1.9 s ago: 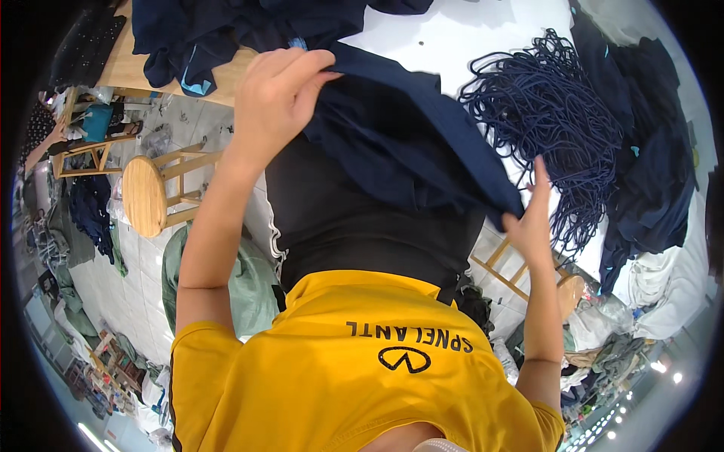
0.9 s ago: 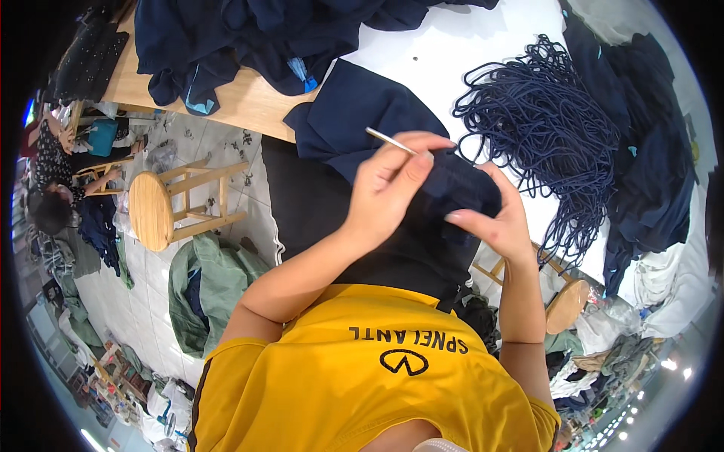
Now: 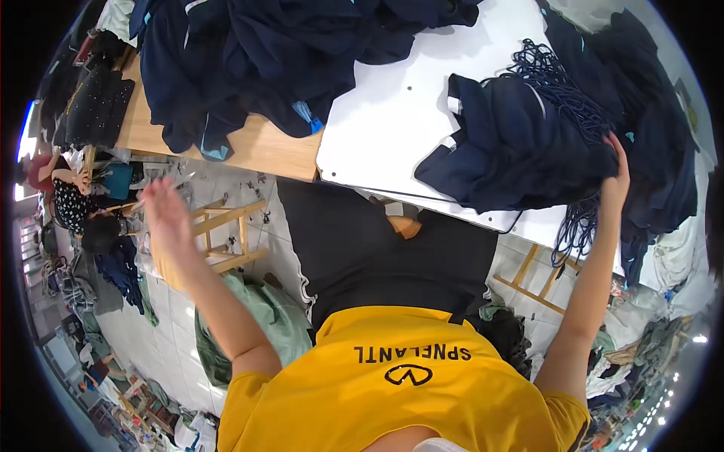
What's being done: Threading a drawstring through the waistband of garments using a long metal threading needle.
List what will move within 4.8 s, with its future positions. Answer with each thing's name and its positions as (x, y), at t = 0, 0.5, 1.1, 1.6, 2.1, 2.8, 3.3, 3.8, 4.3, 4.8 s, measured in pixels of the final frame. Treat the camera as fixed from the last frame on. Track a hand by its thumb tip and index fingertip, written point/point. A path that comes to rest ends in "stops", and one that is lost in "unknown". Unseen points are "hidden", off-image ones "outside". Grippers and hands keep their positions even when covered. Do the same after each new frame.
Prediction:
long metal threading needle: (158, 192) (323, 122) (310, 147) (373, 202) (371, 242) (364, 358) (570, 169) (369, 182) (302, 206) (323, 277)
navy shorts: (515, 147) (467, 164) (469, 164) (474, 167) (489, 172) (454, 163) (449, 156) (454, 174) (451, 169) (448, 168)
navy drawstring: (498, 229) (428, 126) (429, 151) (429, 172) (484, 169) hidden hidden hidden hidden hidden
left hand: (144, 199)/(150, 186) (257, 119)/(284, 103) (266, 143)/(294, 129) (383, 205)/(397, 181) (430, 186)/(443, 179) (426, 436)/(455, 421) unknown
right hand: (603, 158)/(609, 136) (436, 179)/(425, 161) (435, 220)/(411, 170) (452, 192)/(450, 172) (501, 179)/(509, 163) (477, 161)/(481, 143) (481, 160)/(485, 140) stops

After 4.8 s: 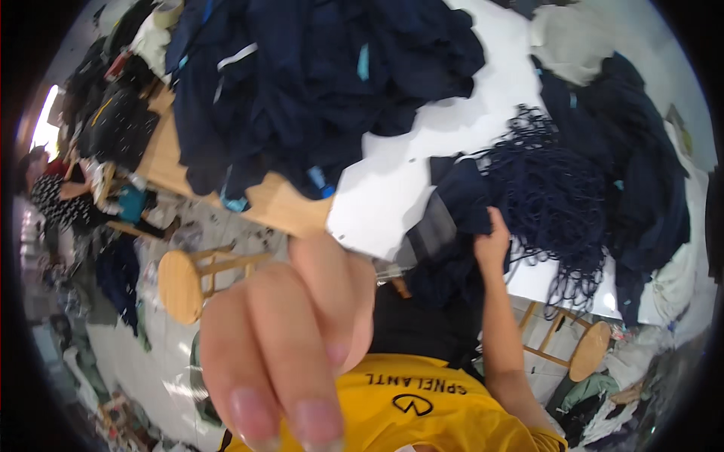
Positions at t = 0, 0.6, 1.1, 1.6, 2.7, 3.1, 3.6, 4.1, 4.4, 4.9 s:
long metal threading needle: (348, 303) (385, 395) (430, 316) (461, 306) (355, 328) (328, 331) (377, 269) (386, 272) (380, 256) (372, 233)
navy shorts: (450, 232) (449, 234) (454, 228) (452, 229) (392, 211) (431, 196) hidden hidden hidden hidden
navy drawstring: hidden hidden hidden hidden hidden hidden hidden (501, 240) (491, 250) (477, 243)
left hand: outside outside/(621, 422) (475, 359)/(494, 381) (494, 370)/(507, 372) (301, 201)/(304, 181) (353, 303)/(321, 257) (354, 233)/(362, 223) (388, 241)/(411, 232) (358, 217)/(387, 215) (346, 215)/(355, 202)
right hand: (483, 226)/(488, 209) (477, 228)/(482, 210) (477, 229)/(482, 209) (479, 229)/(483, 209) (463, 260)/(483, 188) (485, 160)/(485, 145) (562, 185)/(567, 176) (458, 258)/(461, 245) (431, 259)/(432, 246) (450, 248)/(450, 239)

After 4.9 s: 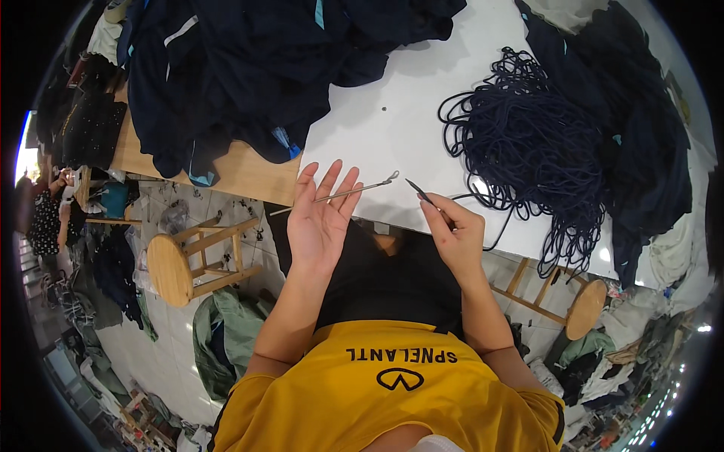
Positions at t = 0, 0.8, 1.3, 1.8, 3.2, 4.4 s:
long metal threading needle: (337, 195) (338, 201) (342, 200) (345, 208) (511, 179) (509, 165)
navy drawstring: (458, 198) (456, 202) (463, 203) (458, 208) (471, 217) (498, 235)
left hand: (306, 179)/(316, 164) (319, 192)/(315, 162) (321, 192)/(319, 160) (329, 199)/(325, 166) (289, 91)/(269, 92) (333, 163)/(348, 161)
right hand: (427, 204)/(427, 194) (434, 200)/(424, 195) (440, 200)/(430, 196) (423, 205)/(414, 199) (481, 192)/(472, 202) (456, 184)/(473, 194)

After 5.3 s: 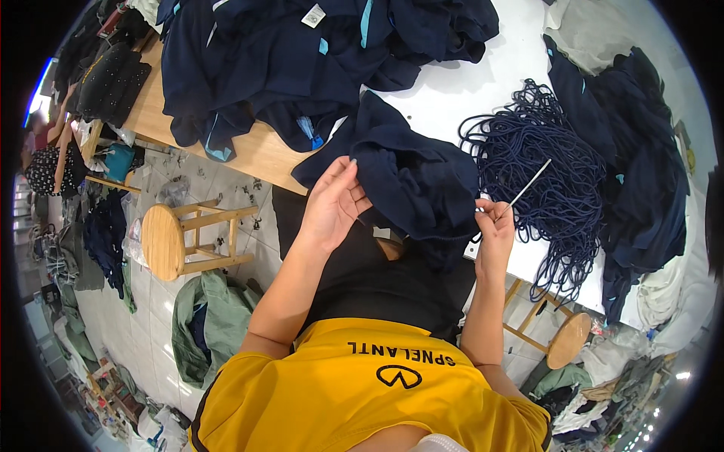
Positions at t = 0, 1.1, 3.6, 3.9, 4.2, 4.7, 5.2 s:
long metal threading needle: (520, 194) (439, 193) (528, 196) (515, 182) (523, 183) (465, 225) (458, 247)
navy shorts: (402, 181) (398, 170) (422, 199) (411, 201) (401, 193) (395, 190) (388, 187)
navy drawstring: hidden (484, 262) hidden hidden (485, 207) (509, 237) (506, 242)
left hand: (347, 161)/(359, 161) (353, 105)/(359, 107) outside (435, 198)/(443, 192) (424, 220)/(425, 229) (413, 195)/(413, 210) (415, 224)/(406, 230)
right hand: (478, 213)/(491, 212) (433, 230)/(443, 228) (484, 227)/(487, 214) (491, 248)/(493, 230) (490, 231)/(500, 223) (496, 257)/(488, 235) (497, 270)/(483, 255)

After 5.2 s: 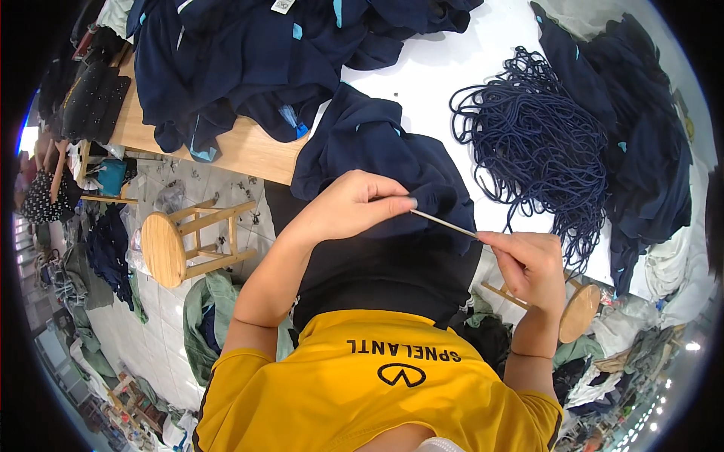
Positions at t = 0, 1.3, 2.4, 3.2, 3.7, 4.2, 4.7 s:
navy shorts: (379, 169) (384, 176) (378, 174) (370, 167) (414, 182) (412, 191) (392, 176)
navy drawstring: (509, 220) hidden hidden (497, 209) (489, 246) hidden hidden
left hand: (410, 206)/(402, 213) (395, 248)/(389, 227) (404, 260)/(397, 244) (268, 138)/(275, 122) (415, 188)/(404, 176) (400, 234)/(402, 221) (398, 208)/(410, 196)
right hand: (501, 250)/(486, 235) (473, 232)/(487, 229) (445, 231)/(442, 205) (499, 229)/(501, 227) (521, 183)/(529, 182) (534, 184)/(543, 196) (456, 239)/(456, 189)

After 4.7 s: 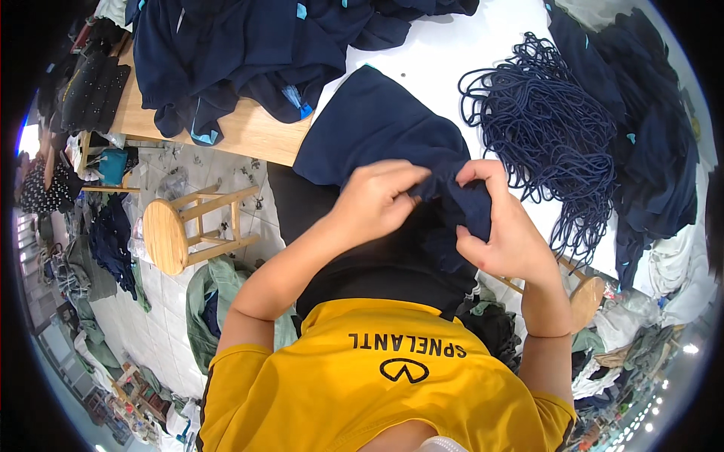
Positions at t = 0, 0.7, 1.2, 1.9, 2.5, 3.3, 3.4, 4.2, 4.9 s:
navy shorts: (402, 158) (419, 179) (416, 179) (406, 179) (401, 183) stops
navy drawstring: hidden hidden (518, 207) (511, 204) (512, 203) (507, 204) (507, 204) (508, 201) (503, 203)
left hand: (407, 192)/(419, 179) (445, 157)/(458, 144) (399, 236)/(410, 221) (409, 256)/(408, 237) (408, 254)/(391, 241) (401, 256)/(399, 243) (401, 254)/(399, 241) stops
right hand: (467, 225)/(468, 172) (515, 194)/(514, 175) (524, 222)/(523, 223) (523, 228)/(542, 235) (538, 232)/(555, 237) (535, 238)/(550, 238) (536, 237)/(552, 236) (544, 235)/(562, 236) (518, 247)/(536, 236)

